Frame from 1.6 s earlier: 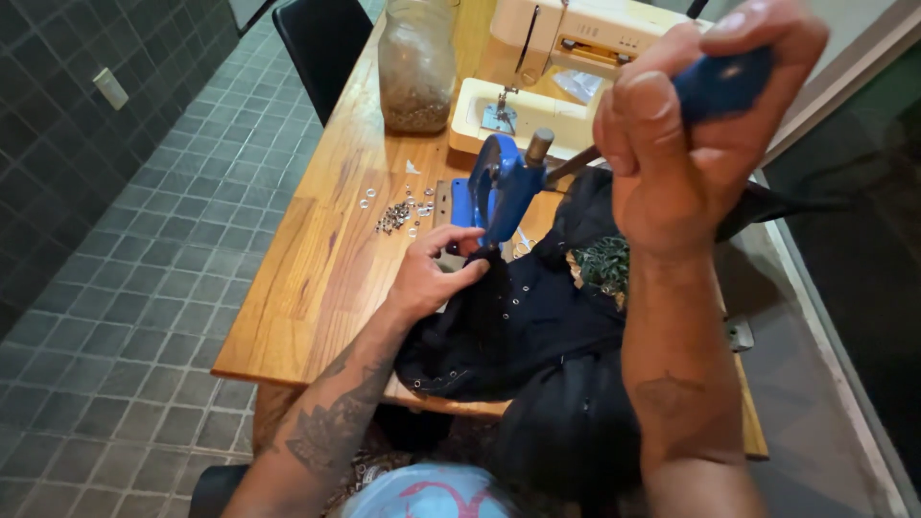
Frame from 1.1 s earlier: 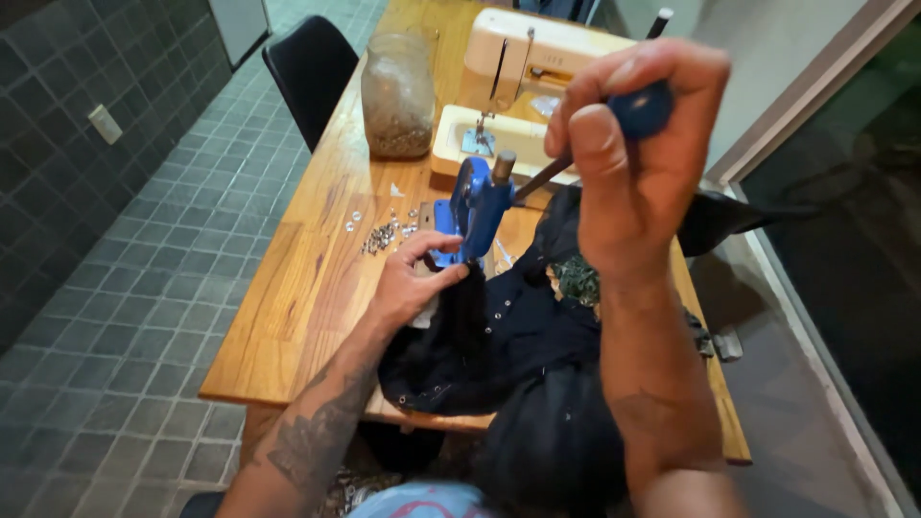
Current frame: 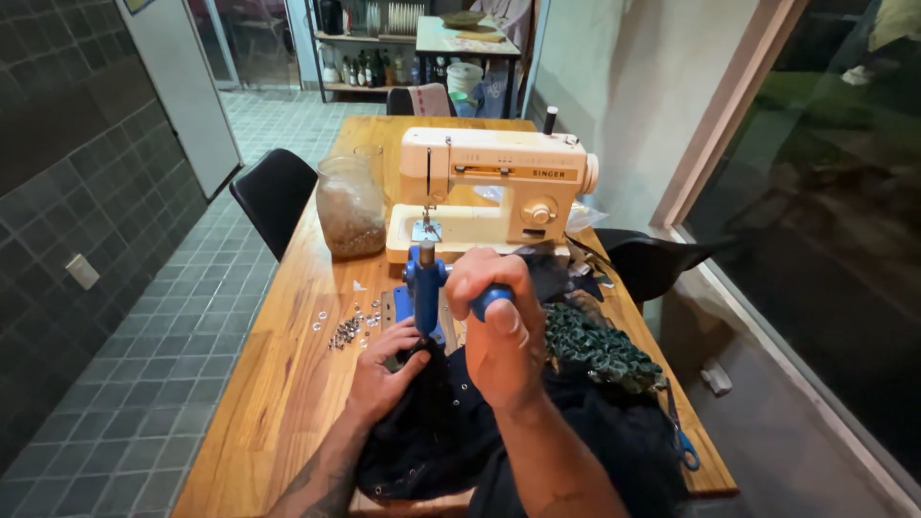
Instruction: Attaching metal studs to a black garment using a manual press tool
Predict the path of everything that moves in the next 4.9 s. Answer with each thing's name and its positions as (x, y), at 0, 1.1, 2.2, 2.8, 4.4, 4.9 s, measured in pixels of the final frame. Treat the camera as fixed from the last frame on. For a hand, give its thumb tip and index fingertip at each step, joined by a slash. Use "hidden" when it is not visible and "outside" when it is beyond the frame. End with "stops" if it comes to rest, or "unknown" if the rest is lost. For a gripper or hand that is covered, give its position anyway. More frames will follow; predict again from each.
blue lever handle of the stud press: (491, 299) (491, 322) (491, 320) (495, 263) (430, 149) (430, 149)
black garment with metal eyelets: (458, 424) (456, 429) (457, 432) (470, 424) (494, 386) (495, 400)
right hand: (499, 305)/(462, 298) (510, 340)/(464, 319) (509, 339)/(460, 313) (509, 284)/(461, 243) (438, 466)/(395, 438) unknown

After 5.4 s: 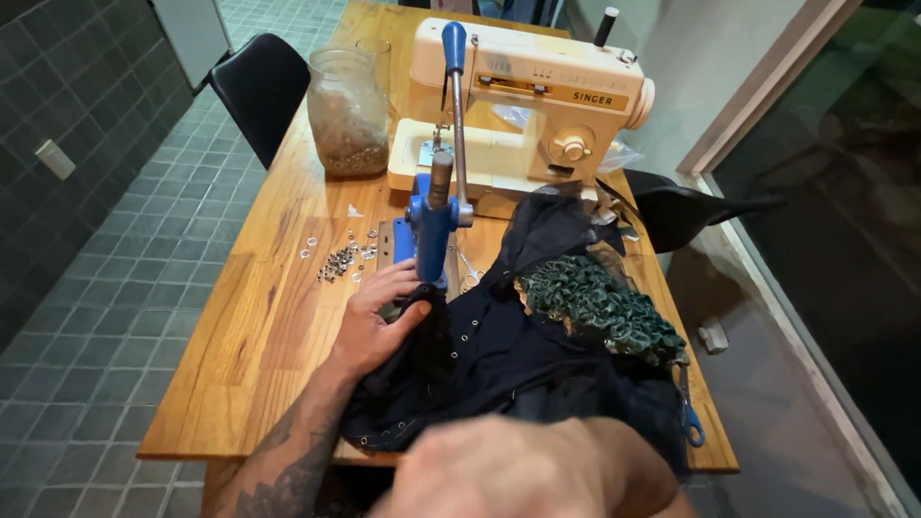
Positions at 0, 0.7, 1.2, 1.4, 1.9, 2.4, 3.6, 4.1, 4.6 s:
black garment with metal eyelets: (497, 367) (485, 379) (492, 379) (494, 379) (494, 398) (476, 389) (464, 404) (458, 407) (454, 409)
left hand: (430, 305)/(425, 287) (422, 293)/(422, 286) (426, 295)/(423, 288) (426, 295)/(425, 292) (415, 329)/(420, 320) (398, 327)/(402, 315) (407, 322)/(409, 314) (404, 330)/(404, 312) (399, 326)/(404, 321)

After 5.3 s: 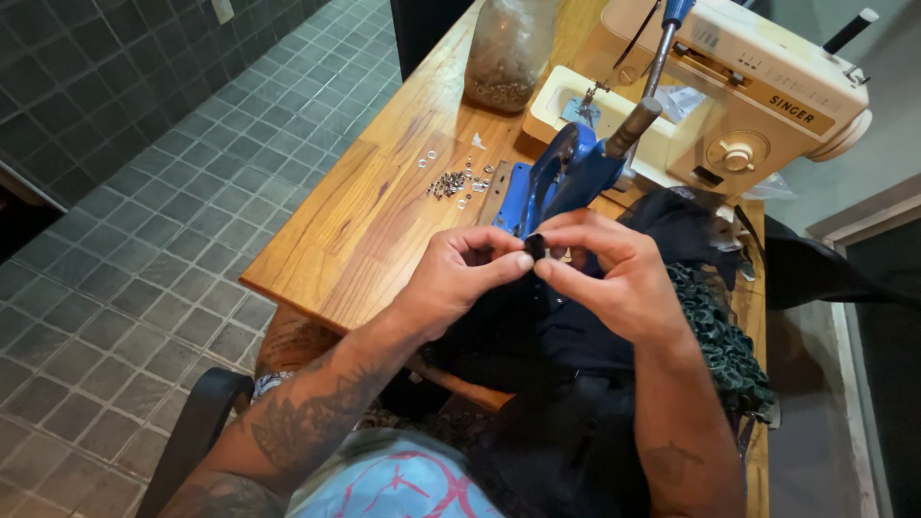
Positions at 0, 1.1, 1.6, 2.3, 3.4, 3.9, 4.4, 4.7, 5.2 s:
black garment with metal eyelets: (550, 357) (543, 360) (546, 360) (548, 357) (536, 350) (512, 346) (513, 344) (531, 348) (541, 351)
left hand: (537, 262)/(535, 249) (529, 258)/(524, 245) (530, 268)/(529, 257) (520, 260)/(526, 248) (501, 270)/(492, 231) (476, 209)/(465, 202) (475, 218)/(462, 212) (501, 281)/(501, 241) (514, 262)/(516, 254)
right hand: (536, 267)/(538, 242) (535, 258)/(540, 244) (539, 263)/(541, 253) (531, 274)/(531, 268) (529, 272)/(532, 279) (518, 286)/(514, 282) (519, 249)/(520, 256) (529, 251)/(524, 229) (532, 267)/(527, 247)

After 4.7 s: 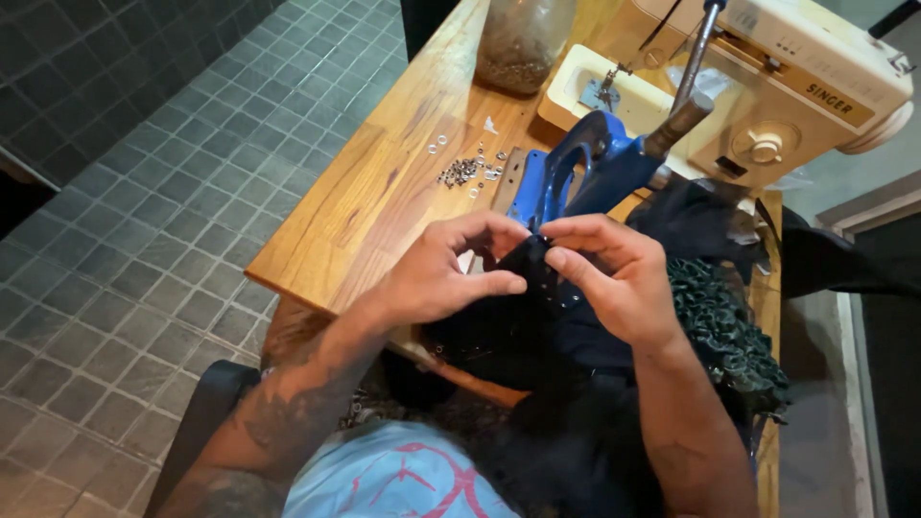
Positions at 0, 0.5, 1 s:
black garment with metal eyelets: (553, 354) (562, 356) (594, 357)
left hand: (523, 282)/(523, 240) (536, 262)/(537, 252) (526, 279)/(514, 279)
right hand: (553, 251)/(547, 227) (555, 267)/(550, 246) (586, 259)/(590, 258)

